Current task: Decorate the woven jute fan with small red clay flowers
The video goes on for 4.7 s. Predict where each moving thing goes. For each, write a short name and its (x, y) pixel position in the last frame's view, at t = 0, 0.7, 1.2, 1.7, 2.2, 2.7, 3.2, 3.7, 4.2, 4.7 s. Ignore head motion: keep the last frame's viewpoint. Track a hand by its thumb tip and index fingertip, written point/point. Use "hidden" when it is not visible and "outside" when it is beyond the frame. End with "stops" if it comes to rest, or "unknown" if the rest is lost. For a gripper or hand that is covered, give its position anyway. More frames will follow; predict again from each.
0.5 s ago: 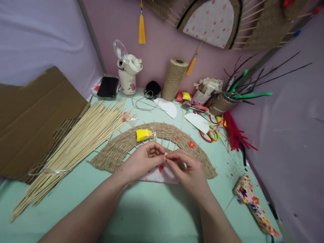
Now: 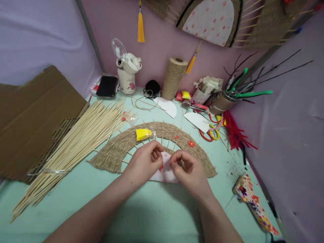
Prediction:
small red clay petal: (170, 162) (174, 155) (171, 156) hidden hidden hidden (151, 157) (148, 156) (145, 156) hidden
left hand: (161, 158)/(164, 155) (160, 163)/(161, 172) (162, 147)/(168, 149) (139, 131)/(160, 131) (135, 129)/(158, 128) (137, 130)/(161, 129) (137, 130)/(161, 129) (143, 133)/(164, 132) (137, 131)/(160, 129) (136, 131)/(161, 130)
right hand: (172, 161)/(172, 164) (176, 154)/(176, 156) (170, 157)/(170, 156) (158, 169)/(149, 154) (155, 173)/(147, 157) (153, 176)/(146, 157) (154, 173)/(148, 157) (154, 176)/(150, 153) (158, 175)/(150, 157) (145, 192)/(140, 163)

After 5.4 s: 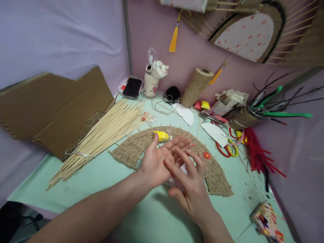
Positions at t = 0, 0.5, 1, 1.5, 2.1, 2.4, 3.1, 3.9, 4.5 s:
small red clay petal: hidden hidden hidden hidden hidden (171, 165) (202, 144) (193, 145) (192, 145)
left hand: (159, 132)/(184, 135) (159, 132)/(183, 134) (159, 132)/(183, 134) (157, 130)/(179, 131) (160, 132)/(182, 136) (164, 133)/(184, 135) (158, 130)/(171, 130) (158, 130)/(167, 130) (158, 130)/(167, 130)
right hand: (168, 192)/(165, 160) (167, 190)/(165, 157) (166, 192)/(164, 161) (169, 190)/(166, 160) (168, 186)/(167, 158) (176, 169)/(170, 163) (204, 146)/(201, 146) (196, 144)/(195, 142) (195, 144)/(191, 148)

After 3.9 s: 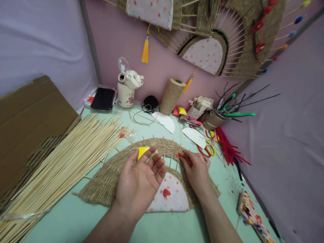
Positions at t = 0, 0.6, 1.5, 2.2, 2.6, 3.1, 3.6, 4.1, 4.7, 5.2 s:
left hand: (143, 150)/(153, 147) (142, 150)/(153, 148) (144, 151)/(153, 149) (145, 151)/(154, 149) (145, 151)/(154, 149) (145, 152)/(154, 149) (145, 152)/(154, 149) (145, 152)/(154, 149) (145, 152)/(154, 150) (155, 155)/(160, 154)
right hand: (182, 154)/(181, 152) (182, 154)/(179, 158) (186, 163)/(181, 157) (184, 164)/(179, 158) (184, 164)/(179, 157) (185, 161)/(182, 158) (182, 163)/(180, 158) (185, 161)/(181, 157) (183, 162)/(180, 155) (189, 159)/(186, 155)

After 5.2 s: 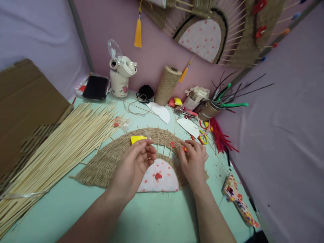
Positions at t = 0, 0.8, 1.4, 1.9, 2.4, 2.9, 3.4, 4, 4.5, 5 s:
red clay lump: (158, 176) (158, 176) (158, 176) (158, 176) (158, 176) (158, 176) (158, 176) (158, 176) (159, 177) (165, 165)
left hand: (146, 142)/(151, 141) (169, 158)/(167, 158) (169, 158)/(166, 158) (169, 158)/(167, 159) (170, 159)/(168, 159) (170, 159)/(168, 160) (170, 160)/(168, 160) (165, 160)/(164, 157) (158, 160)/(159, 157) (167, 166)/(164, 162)
right hand: (181, 147)/(179, 143) (177, 144)/(173, 146) (179, 144)/(175, 146) (180, 144)/(177, 146) (177, 151)/(173, 147) (176, 151)/(171, 148) (178, 149)/(174, 144) (179, 149)/(175, 145) (161, 178)/(156, 177) (167, 167)/(163, 167)

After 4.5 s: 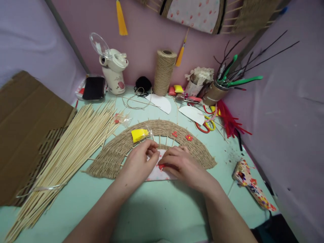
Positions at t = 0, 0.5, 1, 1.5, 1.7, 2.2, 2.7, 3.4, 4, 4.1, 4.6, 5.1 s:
red clay lump: (161, 167) (164, 155) (165, 154) (159, 163) (160, 165) hidden hidden (161, 170) stops
small red clay petal: hidden hidden hidden (171, 152) (172, 151) (153, 168) (156, 162) (161, 154) (167, 155) (162, 152) (156, 144) (156, 145)
left hand: (157, 151)/(158, 148) (166, 156)/(163, 152) (165, 156)/(165, 153) (160, 163)/(164, 166) (165, 168)/(164, 170) (150, 136)/(166, 137) (132, 132)/(155, 131) (151, 136)/(161, 140) (167, 151)/(165, 156) (164, 149)/(162, 152) (160, 145)/(158, 147) (159, 144)/(158, 146)
right hand: (162, 168)/(158, 167) (166, 157)/(162, 158) (168, 154)/(166, 156) (173, 152)/(171, 152) (171, 152)/(172, 153) (154, 166)/(156, 169) (152, 170)/(142, 159) (167, 154)/(161, 154) (173, 153)/(170, 156) (176, 153)/(175, 157) (168, 167)/(166, 170) (167, 164)/(161, 166)

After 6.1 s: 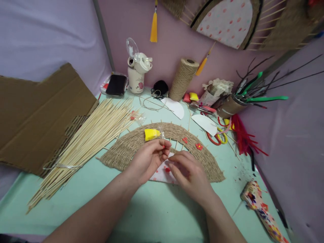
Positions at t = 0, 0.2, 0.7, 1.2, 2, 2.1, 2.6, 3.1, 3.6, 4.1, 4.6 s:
small red clay petal: (165, 148) (162, 149) hidden hidden (157, 159) (157, 159) (158, 157) (158, 156) (158, 156) (158, 157) (154, 162)
left hand: (166, 147)/(169, 146) (165, 141)/(169, 142) (151, 132)/(175, 132) (144, 130)/(171, 131) (144, 131)/(168, 130) (143, 131)/(167, 129) (143, 129)/(167, 127) (142, 128)/(165, 125) (143, 129)/(168, 128) (143, 129)/(167, 128) (147, 130)/(172, 131)
right hand: (171, 164)/(168, 164) (177, 160)/(172, 159) (160, 184)/(161, 149) (150, 204)/(152, 157) (158, 195)/(157, 153) (154, 199)/(154, 155) (152, 202)/(151, 158) (157, 195)/(155, 155) (156, 199)/(153, 157) (157, 194)/(154, 155) (170, 178)/(162, 155)

